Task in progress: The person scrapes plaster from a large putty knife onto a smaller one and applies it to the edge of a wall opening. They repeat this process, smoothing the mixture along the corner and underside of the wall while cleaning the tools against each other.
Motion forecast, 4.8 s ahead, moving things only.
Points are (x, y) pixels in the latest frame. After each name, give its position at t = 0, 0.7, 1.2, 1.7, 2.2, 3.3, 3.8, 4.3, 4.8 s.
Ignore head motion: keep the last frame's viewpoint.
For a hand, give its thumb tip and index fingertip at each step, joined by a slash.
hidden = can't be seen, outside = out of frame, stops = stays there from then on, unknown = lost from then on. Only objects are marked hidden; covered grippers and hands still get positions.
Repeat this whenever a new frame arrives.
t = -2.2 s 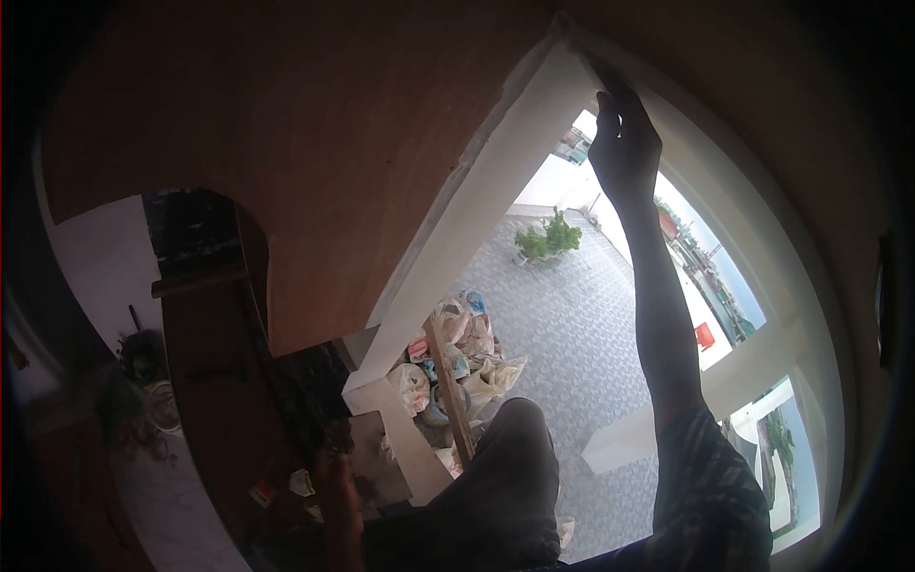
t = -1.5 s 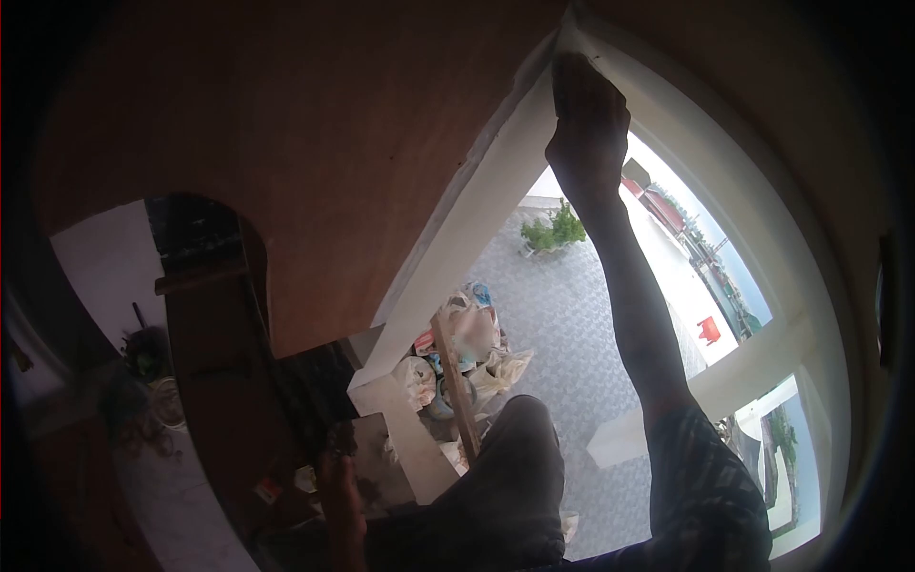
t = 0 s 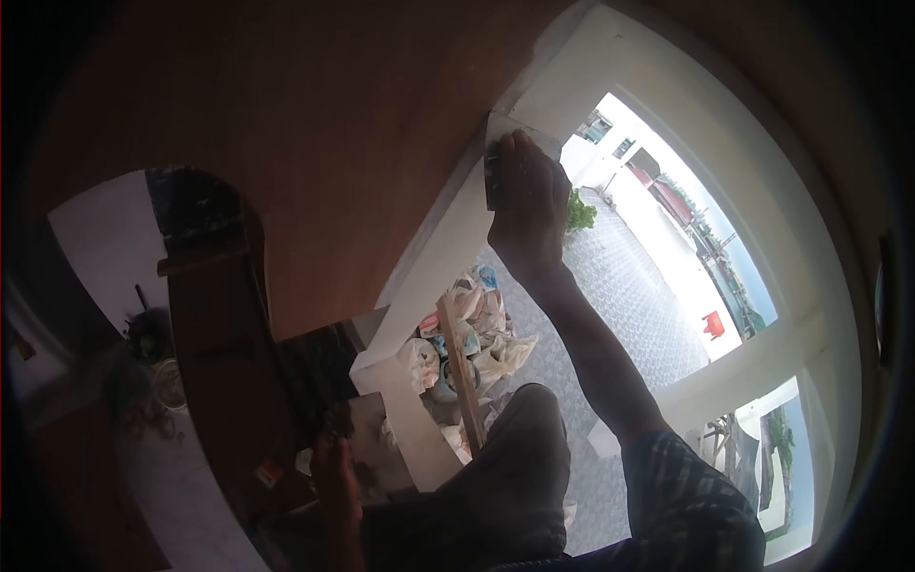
large wide putty knife: (366, 445) (369, 422) (367, 405) (412, 333) (412, 333) (382, 384) (374, 400) (369, 393) (369, 401)
small putty knife: (512, 154) (602, 35) (496, 212) (503, 280) (505, 290) (651, 57) (611, 41) (556, 81) (486, 190)
left hand: (338, 440)/(330, 427) (336, 419)/(324, 401) (330, 407)/(320, 395) (370, 319)/(373, 302) (370, 311)/(373, 291) (332, 381)/(317, 360) (334, 396)/(322, 378) (325, 391)/(319, 376) (326, 397)/(318, 384)
right hand: (508, 182)/(502, 145) (603, 82)/(579, 30) (513, 238)/(494, 199) (541, 299)/(514, 275) (559, 308)/(515, 290) (653, 74)/(646, 40) (619, 81)/(596, 25) (549, 112)/(540, 76) (497, 210)/(488, 172)

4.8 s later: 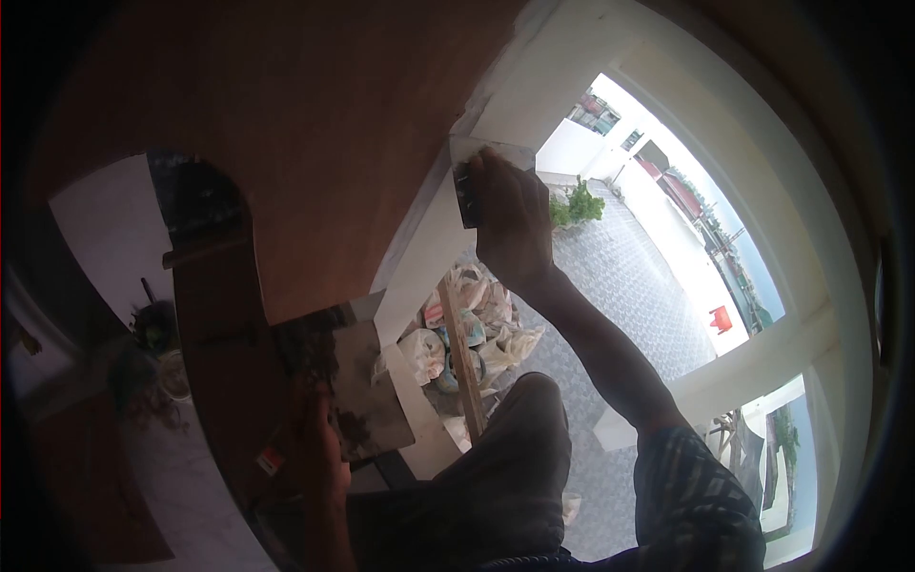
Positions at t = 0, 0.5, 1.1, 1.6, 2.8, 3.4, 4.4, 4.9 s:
large wide putty knife: (362, 389) (371, 395) (368, 401) stops
small putty knife: (479, 172) (603, 16) (485, 173) (604, 14) (569, 43) (555, 47) (596, 28) (474, 185)
left hand: (317, 385)/(312, 372) (327, 396)/(318, 375) (321, 396)/(316, 381) (334, 399)/(324, 381) (339, 398)/(327, 375) (337, 398)/(330, 379) (341, 401)/(333, 383) (334, 398)/(327, 382)
right hand: (491, 192)/(480, 153) (608, 51)/(598, 0) (499, 188)/(491, 146) (605, 51)/(584, 2) (577, 71)/(556, 29) (550, 81)/(538, 44) (595, 55)/(589, 17) (477, 211)/(472, 175)

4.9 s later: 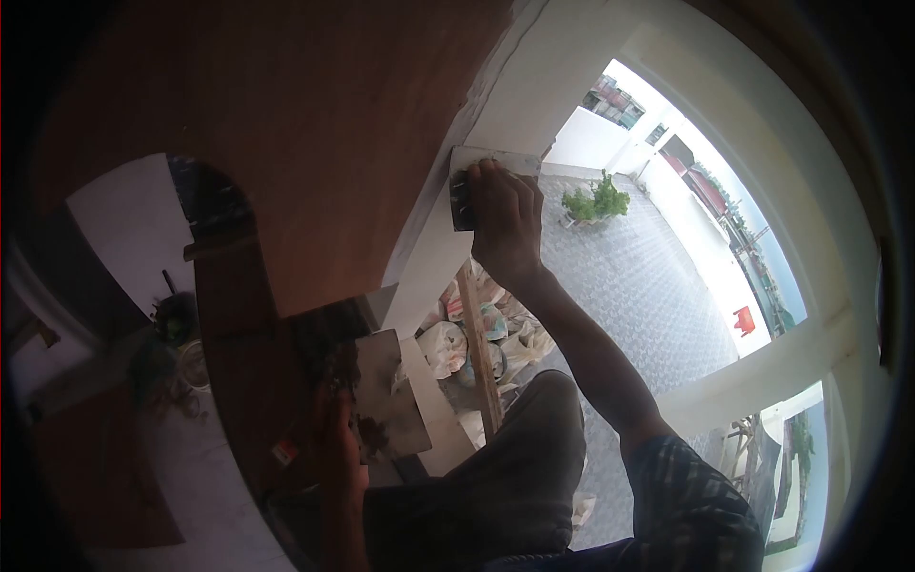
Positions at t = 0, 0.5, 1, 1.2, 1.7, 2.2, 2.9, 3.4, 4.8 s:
large wide putty knife: (379, 396) (380, 404) (386, 401) (385, 402) (377, 398) (379, 393) (366, 388) (372, 386) (347, 403)
small putty knife: (480, 177) (586, 65) (528, 93) (481, 176) (429, 286) (424, 354) (461, 362) (436, 356) (531, 135)
left hand: (339, 391)/(334, 375) (340, 398)/(334, 381) (347, 397)/(341, 379) (346, 395)/(340, 379) (336, 396)/(329, 380) (347, 394)/(349, 379) (328, 388)/(323, 368) (348, 382)/(320, 363) (313, 403)/(292, 394)
right hand: (484, 205)/(477, 168) (580, 104)/(570, 56) (527, 125)/(520, 82) (484, 203)/(476, 166) (436, 305)/(423, 279) (446, 383)/(436, 359) (492, 379)/(468, 365) (473, 373)/(441, 366) (544, 165)/(515, 127)

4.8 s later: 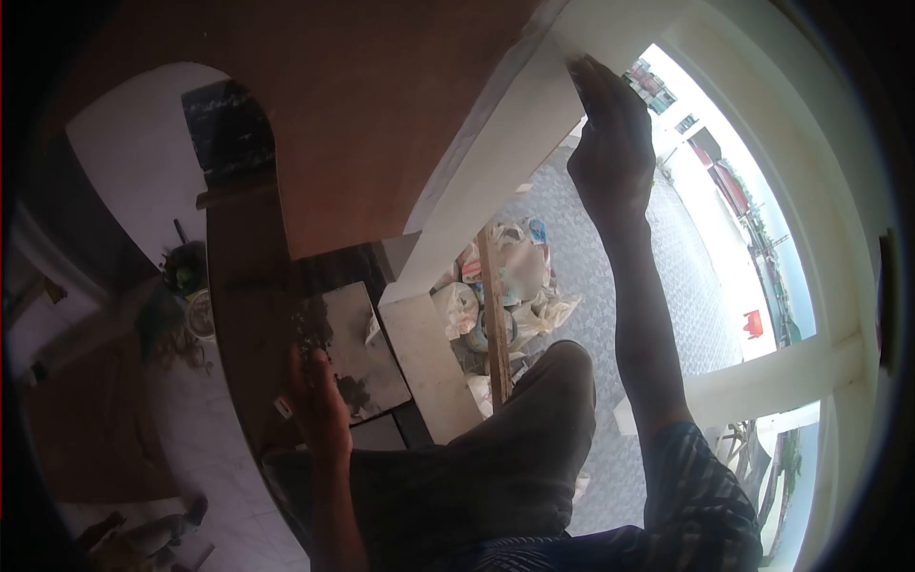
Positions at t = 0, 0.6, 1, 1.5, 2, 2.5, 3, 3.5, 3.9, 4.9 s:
large wide putty knife: (353, 353) (351, 350) (337, 348) (333, 351) (342, 358) (346, 354) (344, 353) (354, 354) (348, 357) (333, 361)
small putty knife: (583, 74) (522, 124) (476, 185) (438, 237) (519, 137) outside outside outside (503, 38) (414, 246)
left hand: (316, 351)/(294, 341) (313, 349)/(297, 342) (301, 344)/(285, 339) (299, 349)/(280, 342) (301, 359)/(286, 345) (310, 355)/(290, 342) (306, 352)/(295, 341) (320, 366)/(298, 347) (310, 352)/(303, 339) (300, 364)/(287, 356)
right hand: (594, 110)/(568, 62) (512, 149)/(512, 111) (471, 204)/(469, 173) (435, 249)/(430, 227) (526, 182)/(517, 136) unknown

